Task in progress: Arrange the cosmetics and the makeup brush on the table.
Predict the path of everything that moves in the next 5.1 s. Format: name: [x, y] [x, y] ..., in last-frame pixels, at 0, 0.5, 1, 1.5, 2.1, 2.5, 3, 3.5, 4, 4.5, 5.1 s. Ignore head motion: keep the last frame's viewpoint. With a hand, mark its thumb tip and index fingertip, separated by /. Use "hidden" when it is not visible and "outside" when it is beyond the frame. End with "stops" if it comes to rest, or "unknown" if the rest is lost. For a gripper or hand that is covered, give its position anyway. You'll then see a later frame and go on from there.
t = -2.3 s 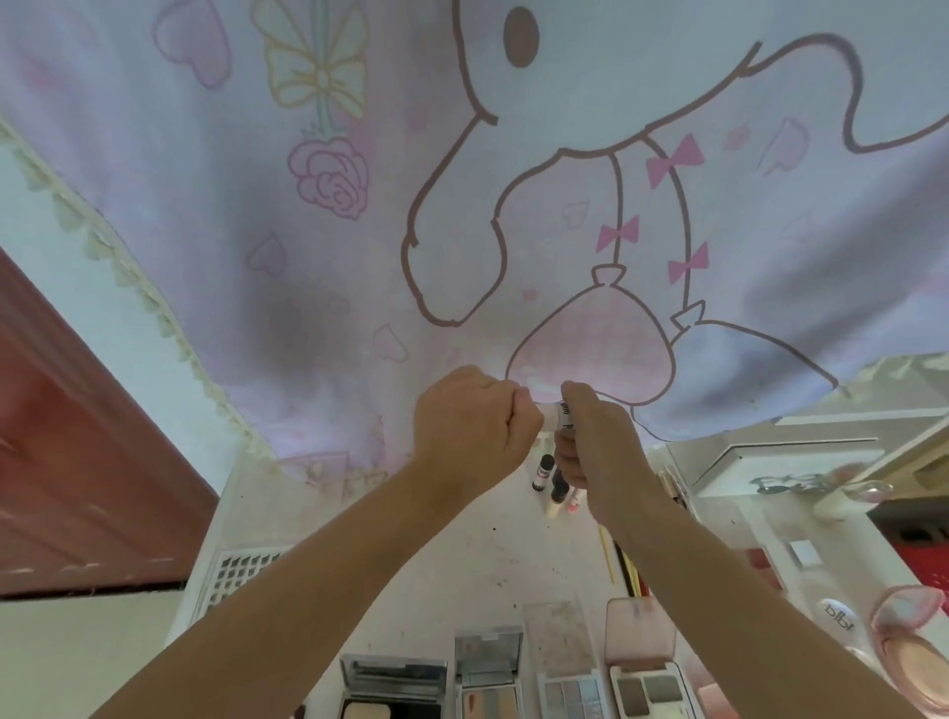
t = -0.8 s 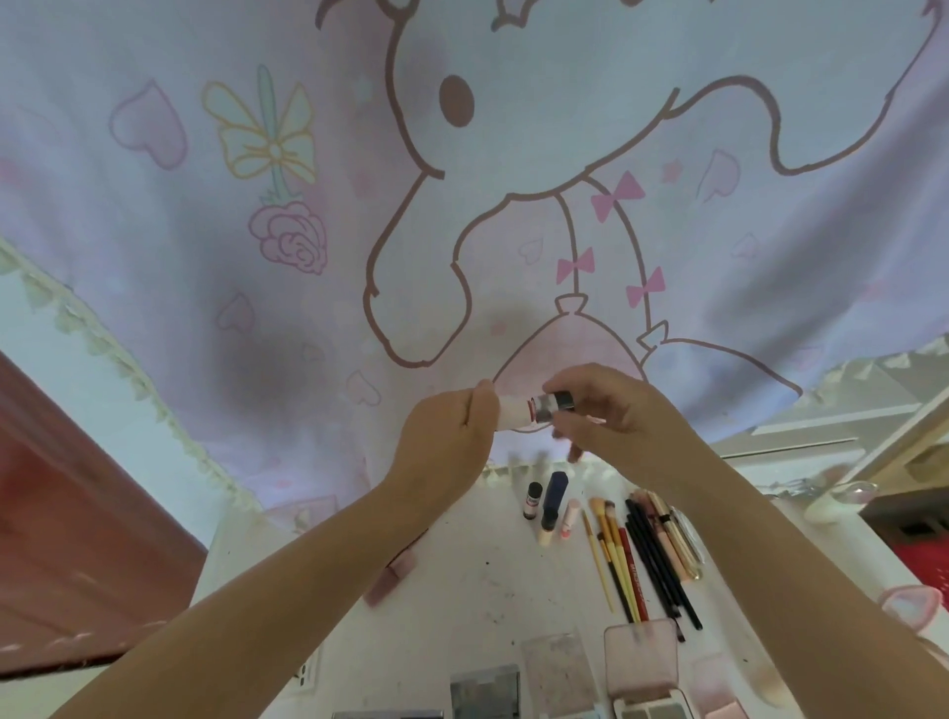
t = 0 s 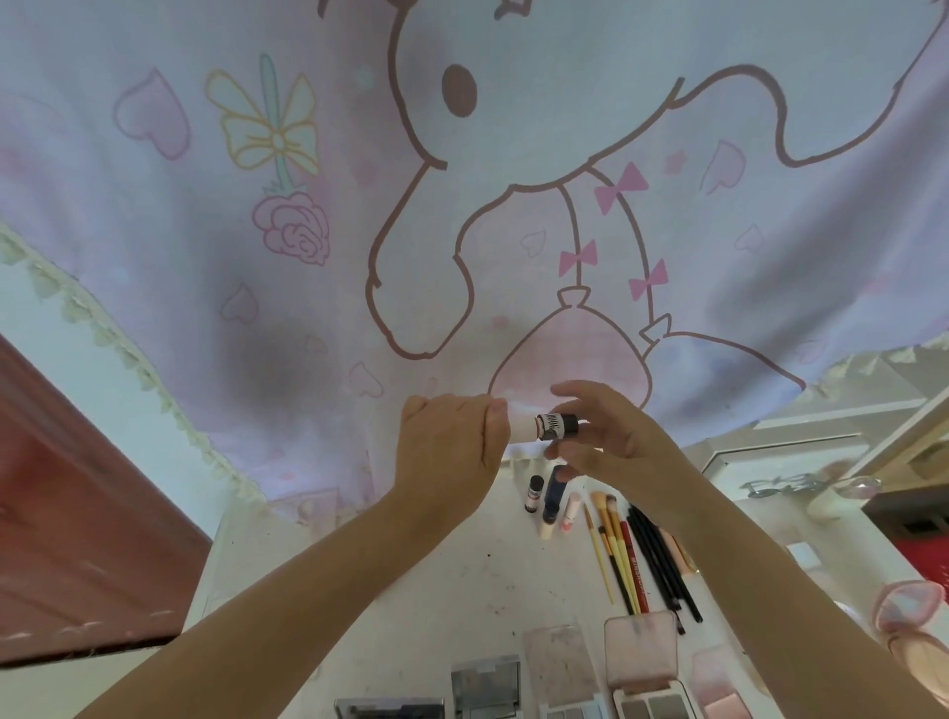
small pale bottle with black cap: [537, 427] [536, 518] [555, 546] [572, 548] stops
pink lip gloss tube: [391, 570] [391, 570] [391, 570] [391, 570] [403, 561] [472, 513] [519, 462] [590, 303] [576, 274] [562, 299] [553, 304]
left hand: [484, 410]/[485, 441] [530, 526]/[512, 520] [547, 560]/[536, 568] [575, 564]/[569, 563] [395, 563]/[379, 554] [452, 517]/[443, 499] [504, 442]/[500, 481] [561, 299]/[553, 283] [517, 323]/[528, 297] [514, 332]/[502, 307] [503, 345]/[494, 313]
right hand: [550, 441]/[545, 400] [551, 513]/[538, 504] [614, 543]/[610, 536] [613, 573]/[593, 541] [583, 528]/[578, 525] [486, 499]/[492, 504] [534, 430]/[542, 475] [607, 280]/[595, 301] [581, 295]/[596, 273] [568, 311]/[576, 292] [568, 270]/[544, 315]

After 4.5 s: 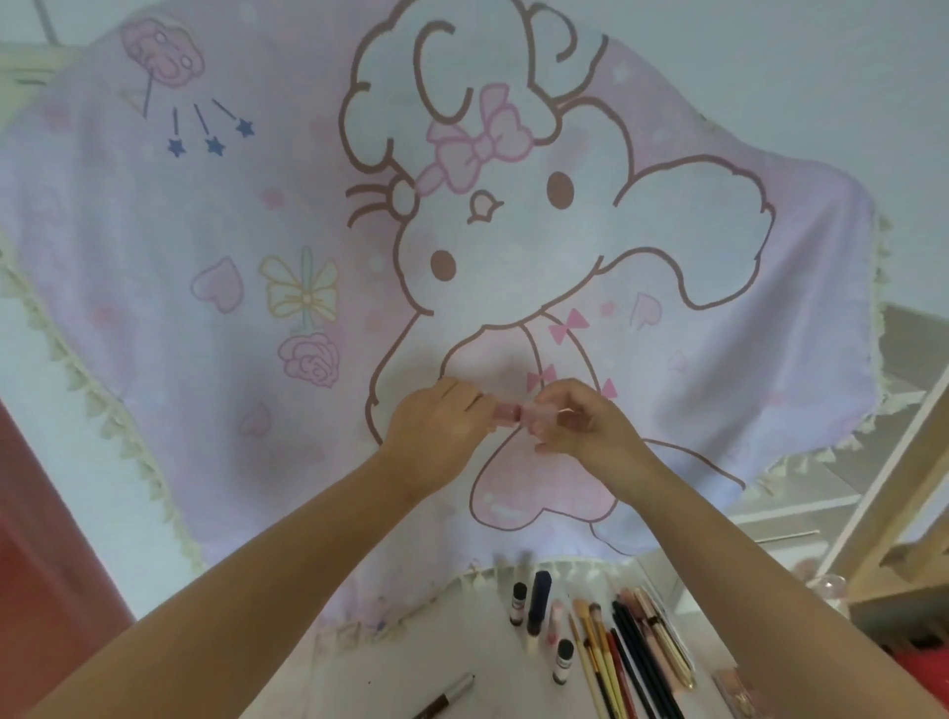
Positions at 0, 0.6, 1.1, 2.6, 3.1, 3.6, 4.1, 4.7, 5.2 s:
pink lip gloss tube: [520, 415] [514, 419] [515, 421] [523, 659] [536, 655] stops
slim brown lip pencil with silver cap: [439, 704] [439, 704] [439, 704] [439, 704] [439, 704] [430, 701] [481, 524] [518, 430] [501, 397]
left hand: [487, 441]/[475, 422] [478, 453]/[469, 426] [479, 470]/[475, 436] [532, 661]/[501, 685] [542, 682]/[532, 690] outside/[407, 711] [437, 574]/[449, 547] [498, 436]/[490, 423] [483, 395]/[480, 386]
right hand: [528, 424]/[532, 409] [525, 393]/[509, 428] [527, 418]/[519, 413] [609, 704]/[601, 687] [611, 703]/[607, 701] [594, 659]/[583, 642] [511, 498]/[532, 538] [577, 402]/[566, 456] [539, 367]/[533, 408]

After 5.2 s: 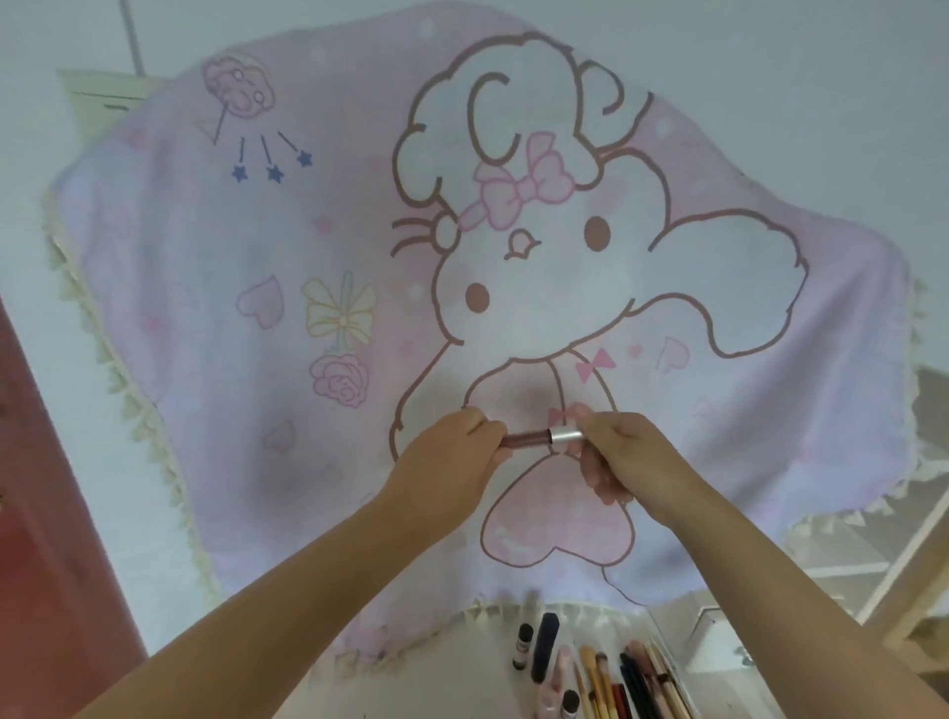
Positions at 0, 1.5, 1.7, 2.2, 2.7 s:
slim brown lip pencil with silver cap: [534, 437] [587, 508] [601, 539] [642, 595] outside
left hand: [512, 431]/[507, 420] [587, 515]/[595, 528] [613, 552]/[615, 548] [601, 603]/[589, 591] [459, 691]/[456, 672]
right hand: [569, 407]/[560, 448] [640, 540]/[636, 552] [656, 585]/[649, 593] [666, 643]/[655, 646] outside

